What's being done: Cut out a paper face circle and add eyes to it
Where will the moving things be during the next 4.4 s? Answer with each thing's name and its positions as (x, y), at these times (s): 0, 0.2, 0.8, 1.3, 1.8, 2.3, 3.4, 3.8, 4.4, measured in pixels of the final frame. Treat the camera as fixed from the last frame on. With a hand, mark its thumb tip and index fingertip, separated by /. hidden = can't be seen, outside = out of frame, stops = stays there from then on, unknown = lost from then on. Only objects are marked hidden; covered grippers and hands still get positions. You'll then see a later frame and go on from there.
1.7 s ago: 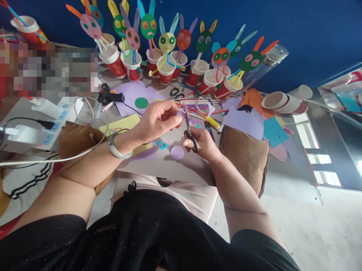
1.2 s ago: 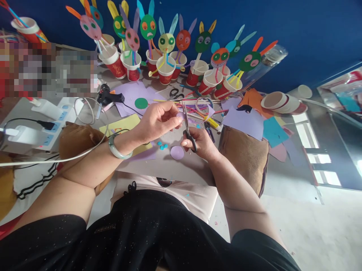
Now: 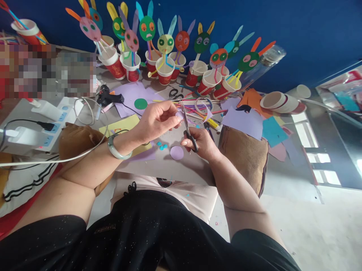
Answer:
black-handled scissors: (188, 132) (188, 131) (188, 131) (189, 130) (203, 125) (207, 123) (209, 120) (201, 123) (212, 121)
small purple paper piece: (179, 115) (179, 115) (180, 114) (180, 114) (179, 117) (179, 124) hidden hidden hidden
left hand: (183, 118)/(176, 120) (182, 118)/(176, 119) (184, 117)/(176, 119) (182, 114)/(177, 117) (179, 121)/(175, 121) (181, 127)/(175, 127) (165, 135)/(167, 135) (181, 131)/(179, 135) (181, 135)/(176, 135)
right hand: (178, 141)/(190, 142) (178, 142)/(189, 143) (178, 142)/(188, 144) (181, 140)/(188, 143) (179, 133)/(192, 124) (182, 128)/(198, 125) (186, 124)/(199, 124) (179, 134)/(192, 128) (187, 125)/(200, 124)

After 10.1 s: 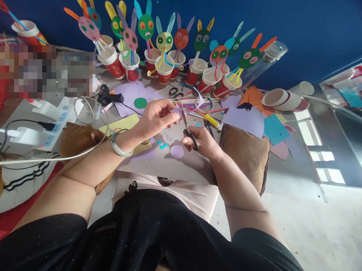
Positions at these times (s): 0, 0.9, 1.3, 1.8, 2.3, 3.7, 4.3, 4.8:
left hand: (179, 116)/(175, 117) (180, 119)/(174, 116) (181, 120)/(175, 118) (180, 120)/(176, 119) (180, 120)/(177, 120) (179, 121)/(176, 121) (185, 121)/(177, 120) (183, 119)/(179, 119)

